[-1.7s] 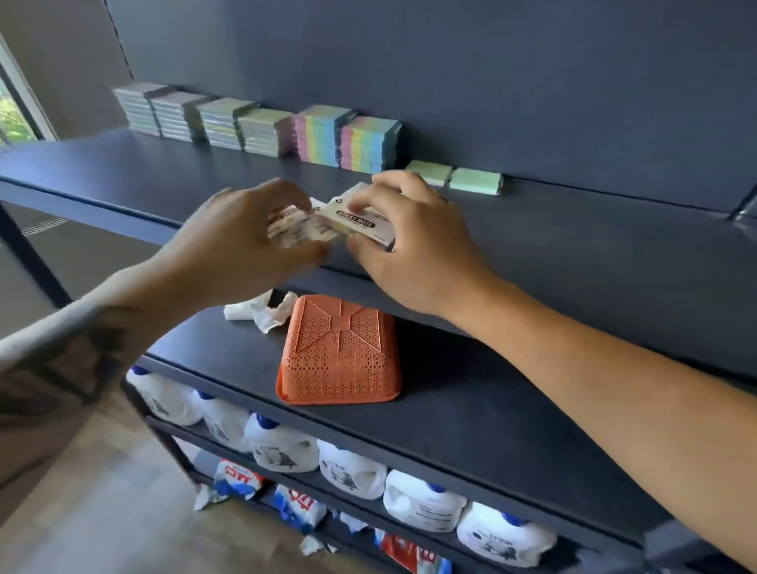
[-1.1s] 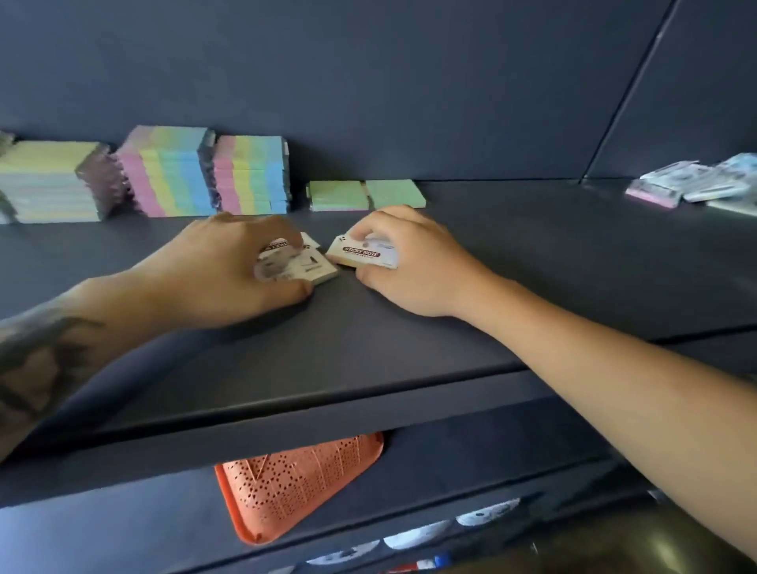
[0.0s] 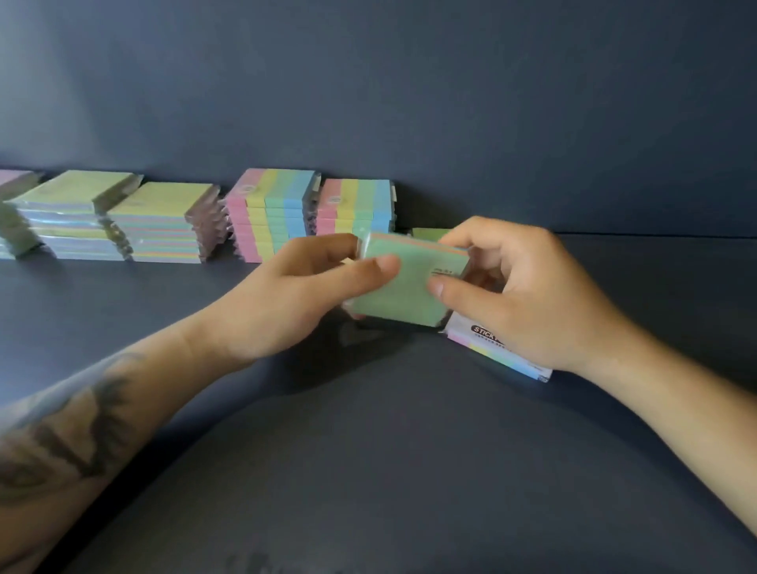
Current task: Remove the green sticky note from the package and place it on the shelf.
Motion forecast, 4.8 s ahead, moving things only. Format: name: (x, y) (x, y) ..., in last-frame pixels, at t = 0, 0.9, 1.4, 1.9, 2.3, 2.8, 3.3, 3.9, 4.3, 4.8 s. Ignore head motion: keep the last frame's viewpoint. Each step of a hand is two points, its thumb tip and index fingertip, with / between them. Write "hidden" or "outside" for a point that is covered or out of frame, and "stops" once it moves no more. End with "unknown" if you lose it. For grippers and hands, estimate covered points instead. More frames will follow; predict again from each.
green sticky note pack: (405, 282) (418, 251) (422, 293) (448, 238) stops
rainbow striped sticky note pack: (497, 346) (497, 346) (497, 346) (497, 346) (497, 346) (497, 346) (504, 338) (449, 326) (425, 312) (347, 184)
left hand: (391, 275)/(395, 290) (381, 280)/(386, 281) (395, 276)/(396, 301) (418, 340)/(406, 287) (418, 339)/(401, 296) (416, 339)/(402, 296) (422, 347)/(410, 307) (418, 307)/(413, 322) (394, 283)/(355, 336) (302, 341)/(312, 296)
right hand: (431, 284)/(434, 275) (439, 273)/(464, 239) (414, 355)/(421, 284) (438, 269)/(446, 235) (433, 261)/(432, 240) (444, 258)/(429, 215) (480, 367)/(481, 333) (477, 296)/(478, 288) (413, 363)/(418, 294) (331, 224)/(342, 188)

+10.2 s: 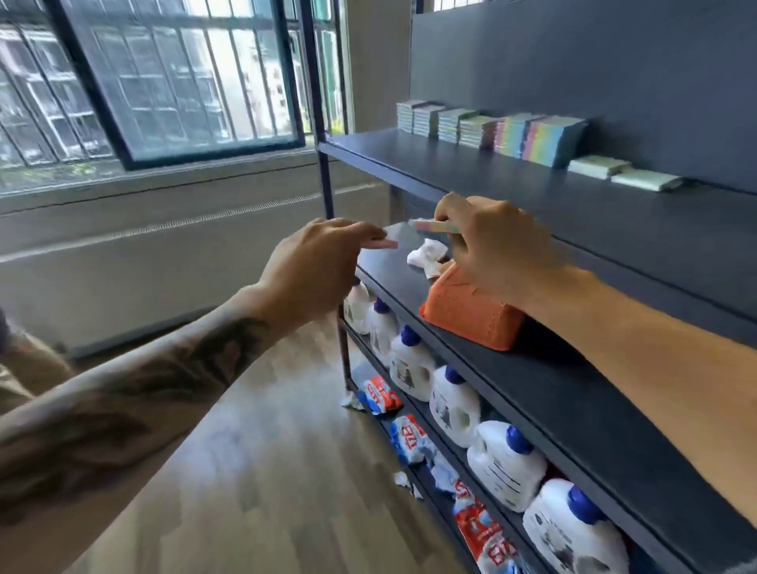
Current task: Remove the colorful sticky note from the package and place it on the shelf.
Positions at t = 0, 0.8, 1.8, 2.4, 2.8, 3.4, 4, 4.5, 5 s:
rainbow striped sticky note pack: (378, 243) (482, 158) (523, 169) (542, 147) (536, 153) (539, 140) (524, 137) (519, 115) (521, 116)
rainbow striped sticky note pack: (435, 225) (517, 168) (577, 209) stops
left hand: (347, 259)/(387, 237) (463, 149)/(490, 145) (518, 173)/(533, 163) (524, 155)/(533, 150) (524, 140)/(533, 144) (523, 131)/(530, 139) (505, 132)/(511, 142) (465, 152)/(482, 151) (466, 154)/(482, 152)
right hand: (446, 238)/(444, 224) (526, 168)/(517, 164) (532, 153)/(546, 154) (551, 146)/(550, 143) (538, 148)/(545, 133) (537, 146)/(563, 129) (502, 147)/(525, 128) (504, 120)/(518, 110) (508, 119)/(517, 112)

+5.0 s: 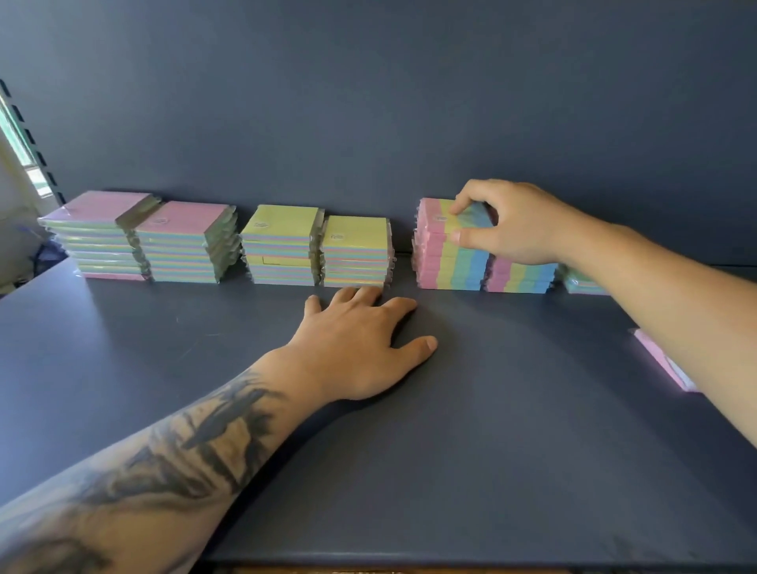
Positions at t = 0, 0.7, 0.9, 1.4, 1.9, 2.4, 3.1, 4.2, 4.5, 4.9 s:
rainbow striped sticky note pack: (668, 361) (668, 361) (668, 361) (668, 361) (676, 346) (654, 328) (651, 292) (522, 217) stops
left hand: (436, 336)/(416, 299) (438, 337)/(418, 300) (442, 337)/(422, 310) (672, 380)/(615, 341) (724, 405)/(700, 352) (709, 319)/(663, 340) (699, 375)/(622, 334) (586, 372)/(522, 320) (584, 371)/(525, 322) (669, 405)/(618, 355)
right hand: (450, 232)/(452, 214) (470, 248)/(452, 206) (497, 273)/(475, 223) (695, 341)/(688, 328) outside/(734, 353) (732, 384)/(734, 311) (698, 340)/(668, 282) (535, 235)/(523, 213) (546, 243)/(541, 191) (698, 390)/(664, 342)

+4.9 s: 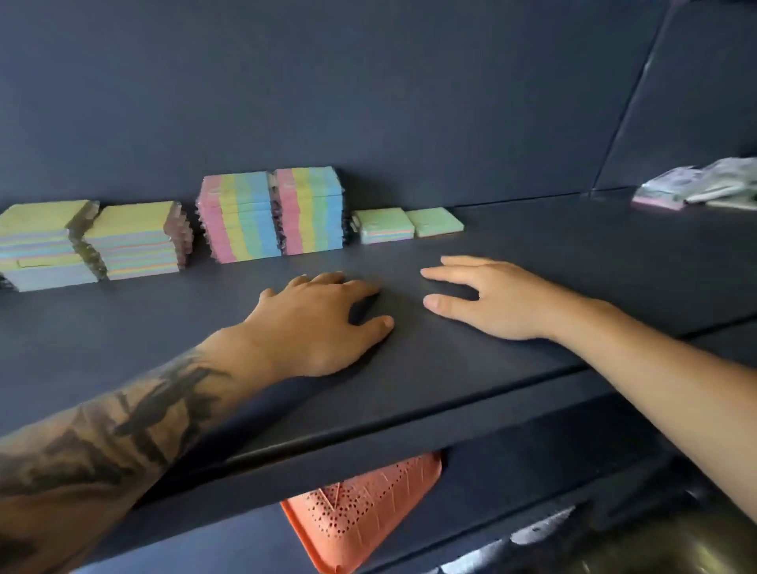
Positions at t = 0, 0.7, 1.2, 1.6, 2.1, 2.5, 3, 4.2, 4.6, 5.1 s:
rainbow striped sticky note pack: (660, 198) (660, 198) (660, 198) (660, 198) (660, 200) (660, 201) (707, 214) outside outside (541, 362)
white-backed sticky note pack: hidden hidden hidden outside outside (723, 179) outside outside outside (519, 271)
left hand: (394, 312)/(379, 285) outside outside outside outside/(716, 186) (711, 205)/(663, 204) (752, 222)/(722, 215) outside outside (619, 391)/(584, 357)
right hand: (427, 297)/(420, 268) outside outside outside outside/(742, 174) (707, 195)/(681, 173) (754, 180)/outside outside outside (561, 255)/(524, 255)

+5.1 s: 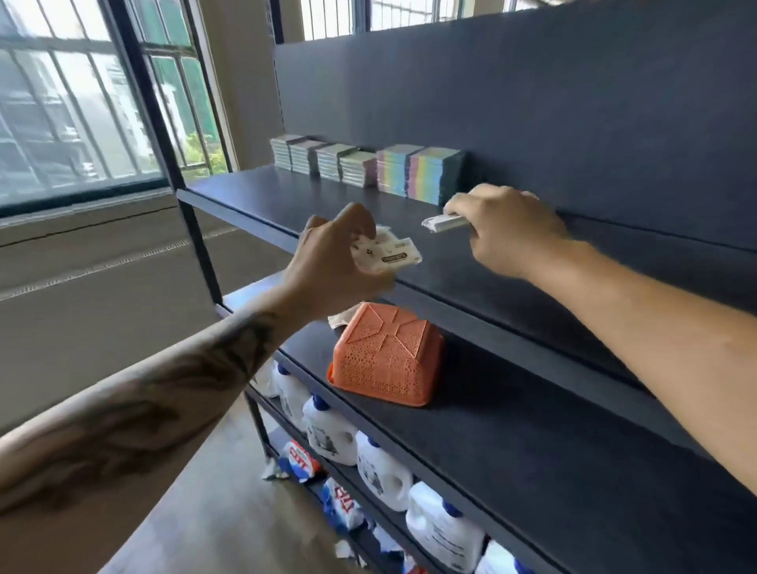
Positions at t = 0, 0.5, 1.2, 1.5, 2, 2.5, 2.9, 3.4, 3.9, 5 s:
rainbow striped sticky note pack: (386, 252) (431, 225) (438, 223) (442, 206) (448, 201) (435, 194) (421, 191) (415, 139) (418, 144) (411, 139)
white-backed sticky note pack: (446, 221) (506, 245) (514, 277) (514, 277) (514, 277) (514, 277) (514, 277) (514, 277) (514, 277) (524, 268)
left hand: (393, 278)/(372, 235) (422, 243)/(445, 218) (434, 241)/(457, 230) (442, 213)/(448, 220) (454, 193)/(450, 212) (442, 184)/(452, 208) (431, 174)/(422, 207) (380, 201)/(395, 198) (382, 204)/(396, 201) (468, 256)/(502, 246)
right hand: (484, 225)/(451, 211) (531, 254)/(497, 238) (500, 231)/(487, 214) (472, 194)/(472, 204) (480, 205)/(484, 192) (434, 224)/(455, 200) (426, 221)/(442, 196) (423, 161)/(431, 144) (427, 159)/(436, 147) (525, 244)/(522, 249)

